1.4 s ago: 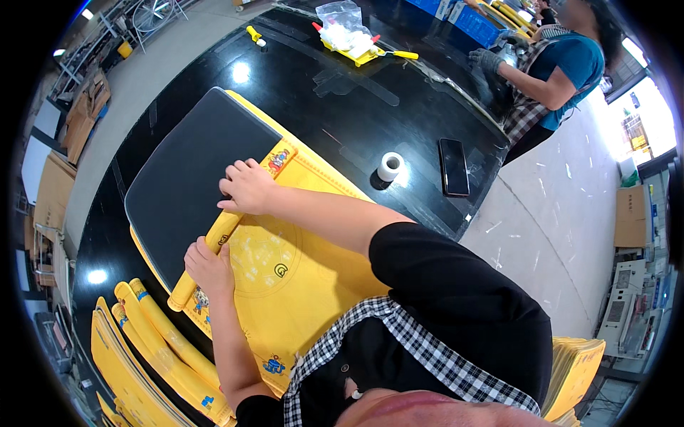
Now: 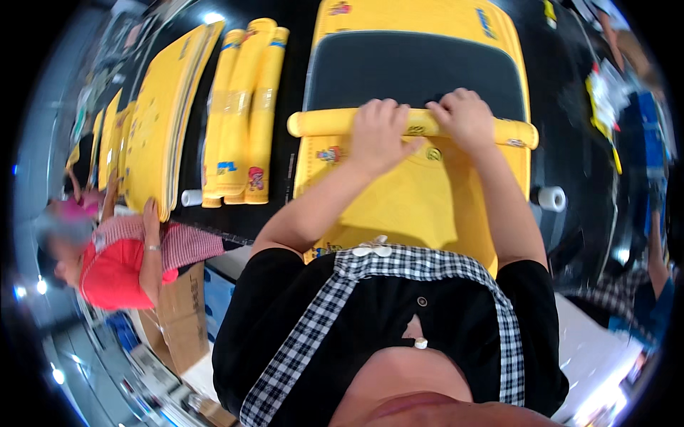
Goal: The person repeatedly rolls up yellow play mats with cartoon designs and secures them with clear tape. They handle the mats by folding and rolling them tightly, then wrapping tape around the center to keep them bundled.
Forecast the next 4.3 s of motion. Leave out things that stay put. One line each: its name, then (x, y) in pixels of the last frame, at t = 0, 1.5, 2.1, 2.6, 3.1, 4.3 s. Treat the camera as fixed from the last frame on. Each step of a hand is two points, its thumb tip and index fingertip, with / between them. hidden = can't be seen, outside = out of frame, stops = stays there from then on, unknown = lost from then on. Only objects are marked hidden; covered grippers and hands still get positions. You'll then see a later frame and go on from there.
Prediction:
yellow cartoon play mat with black backing: (415, 121) (425, 117) (428, 58) (400, 195) (419, 197) (422, 163)
black smartphone: (565, 252) (565, 252) (565, 252) (565, 252) (565, 252) (511, 216)
left hand: (415, 129)/(402, 108) (327, 98)/(306, 82) (406, 75)/(401, 46) (332, 178)/(312, 158) (320, 180)/(299, 158) (418, 180)/(419, 147)
right hand: (429, 110)/(444, 105) (459, 129)/(470, 106) (447, 76)/(452, 51) (450, 216)/(471, 186) (512, 209)/(527, 199) (511, 286)/(494, 213)

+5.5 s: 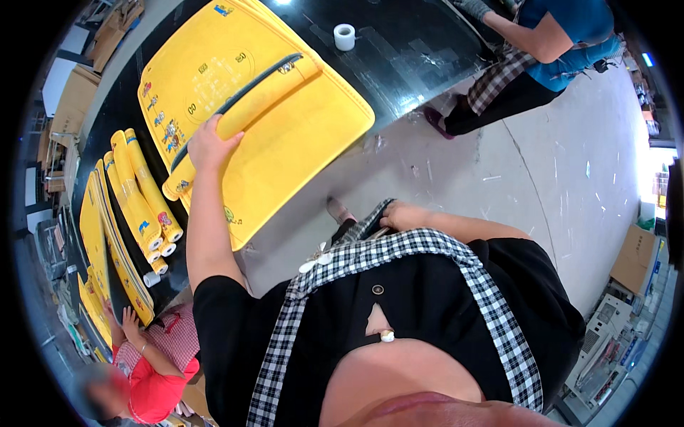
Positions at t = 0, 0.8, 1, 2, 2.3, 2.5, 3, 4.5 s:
yellow cartoon play mat with black backing: (237, 117) (244, 113) (244, 117) (234, 123) (235, 127) (227, 122) (215, 109) (226, 140)
roll of clear tape: (344, 37) (344, 37) (322, 28) (197, 111) (235, 159) (241, 155) (236, 141) (246, 165)
left hand: (238, 135)/(218, 117) (250, 133)/(229, 115) (248, 131)/(231, 119) (215, 124)/(220, 118) (242, 166)/(242, 164) (225, 130)/(216, 128) (227, 147)/(235, 152) (247, 165)/(258, 163)
right hand: (386, 232)/(385, 227) (362, 48)/(379, 22) (353, 45)/(369, 26) (220, 101)/(224, 98) (242, 118)/(240, 109) (239, 112)/(237, 101) (240, 122)/(235, 87) (258, 127)/(247, 101)

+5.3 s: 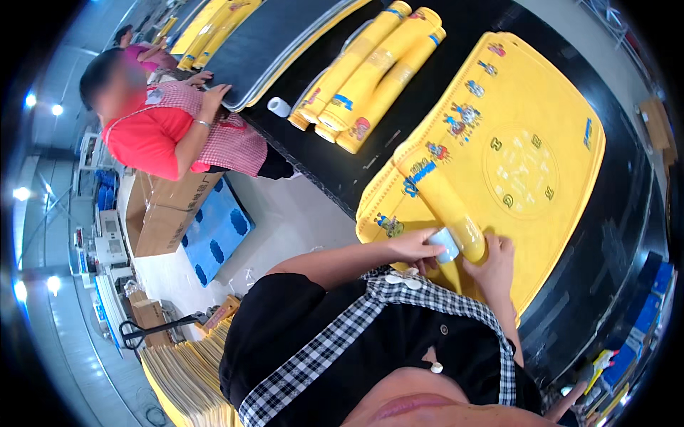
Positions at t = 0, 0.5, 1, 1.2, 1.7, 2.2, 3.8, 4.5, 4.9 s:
yellow cartoon play mat with black backing: (465, 233) (542, 170) (555, 166) (551, 165) (544, 162) (375, 51) (497, 84) stops
yellow cartoon play mat with black backing: (508, 181) (508, 181) (508, 181) (508, 181) (508, 181) (508, 181) (509, 189) (508, 222) (527, 205)
roll of clear tape: (444, 244) (523, 170) (534, 171) (527, 260) (508, 217) hidden (545, 309) (550, 321) (554, 331)
left hand: (449, 240)/(449, 235) (526, 181)/(525, 176) (538, 178)/(538, 168) (531, 249)/(548, 232) (501, 240)/(504, 190) (388, 85)/(381, 72) (391, 175)/(392, 157) (344, 167)/(360, 147) (404, 44)/(425, 50)
right hand: (470, 255)/(493, 227) (530, 165)/(545, 158) (534, 153)/(548, 154) (531, 155)/(549, 153) (535, 158)/(540, 151) (423, 111)/(446, 90) (545, 310)/(556, 304) (548, 352)/(554, 338) (630, 300)/(625, 284)

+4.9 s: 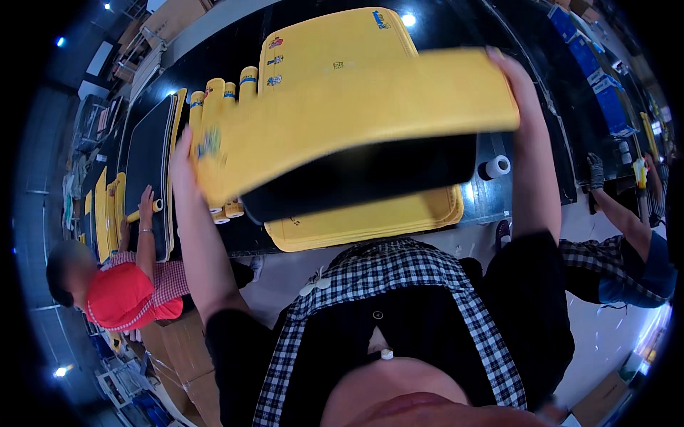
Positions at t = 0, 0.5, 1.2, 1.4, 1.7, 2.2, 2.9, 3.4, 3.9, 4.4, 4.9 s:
yellow cartoon play mat with black backing: (353, 123) (344, 88) (394, 87) (407, 70) (408, 82) (407, 81) (359, 14) (319, 84) (316, 84) (353, 113) (365, 120)
left hand: (187, 125)/(205, 115) (270, 147)/(263, 143) (284, 106)/(270, 97) (305, 91)/(280, 78) (313, 90)/(287, 74) (332, 40)/(316, 9) (255, 15)/(275, 12) (275, 141)/(278, 143) (247, 104)/(260, 105) (270, 174)/(266, 168) (277, 172)/(263, 169)
right hand: (503, 55)/(488, 58) (436, 115)/(445, 110) outside outside outside (538, 46)/(534, 37) unknown

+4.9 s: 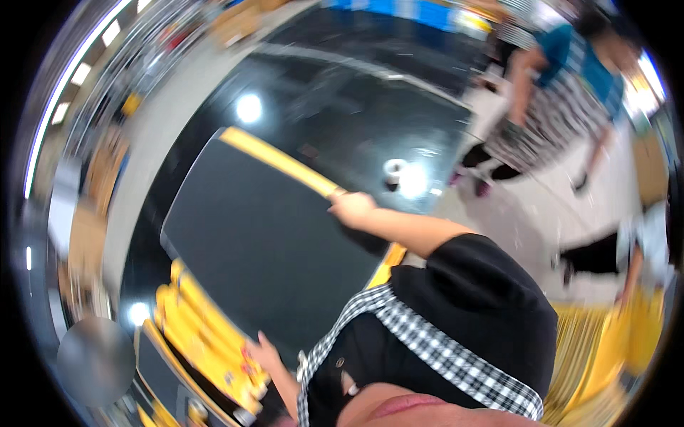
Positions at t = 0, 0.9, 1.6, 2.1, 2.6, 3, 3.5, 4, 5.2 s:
yellow cartoon play mat with black backing: (273, 251) (276, 224) (282, 249) (266, 259) (261, 262) (262, 261) (270, 262) (269, 262) (268, 270)
left hand: (259, 334)/(249, 339) (333, 254)/(328, 241) (329, 342)/(316, 325) (332, 340)/(322, 333) (311, 321)/(302, 325) (341, 317)/(338, 310) (347, 314)/(341, 309) (351, 315)/(343, 310) (336, 314)/(327, 318)
right hand: (330, 212)/(337, 205) (352, 223)/(350, 212) (368, 234)/(361, 219) (372, 248)/(364, 230) (341, 292)/(335, 274) (343, 291)/(335, 279) (358, 304)/(352, 301) (360, 301)/(354, 295) (351, 292)/(354, 281)

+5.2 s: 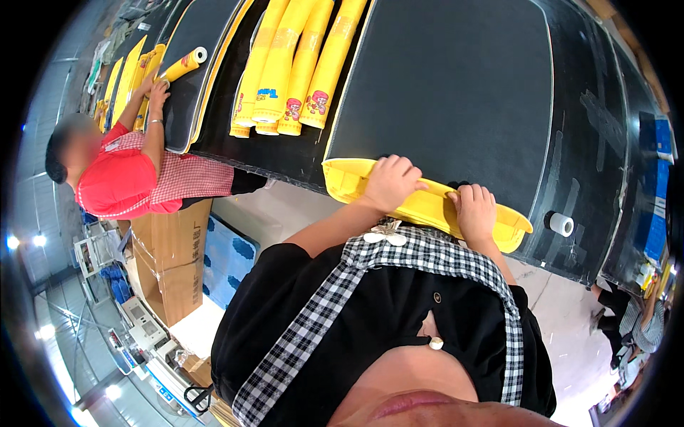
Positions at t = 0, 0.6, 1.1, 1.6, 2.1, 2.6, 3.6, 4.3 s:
yellow cartoon play mat with black backing: (444, 96) (444, 109) (442, 111) (444, 124) (455, 111) (453, 111) (461, 79) (462, 42)
left hand: (423, 186)/(415, 177) (390, 156)/(376, 153) (376, 141)/(358, 144) (369, 153)/(359, 151) (367, 122)/(355, 120) (377, 139)/(371, 125) (430, 84)/(430, 71) (450, 44)/(444, 27)
right hand: (449, 194)/(461, 194) (471, 187)/(482, 194) (487, 192)/(500, 197) (481, 193)/(492, 197) (481, 159)/(495, 165) (480, 160)/(491, 167) (487, 84)/(497, 85) (464, 58)/(476, 46)

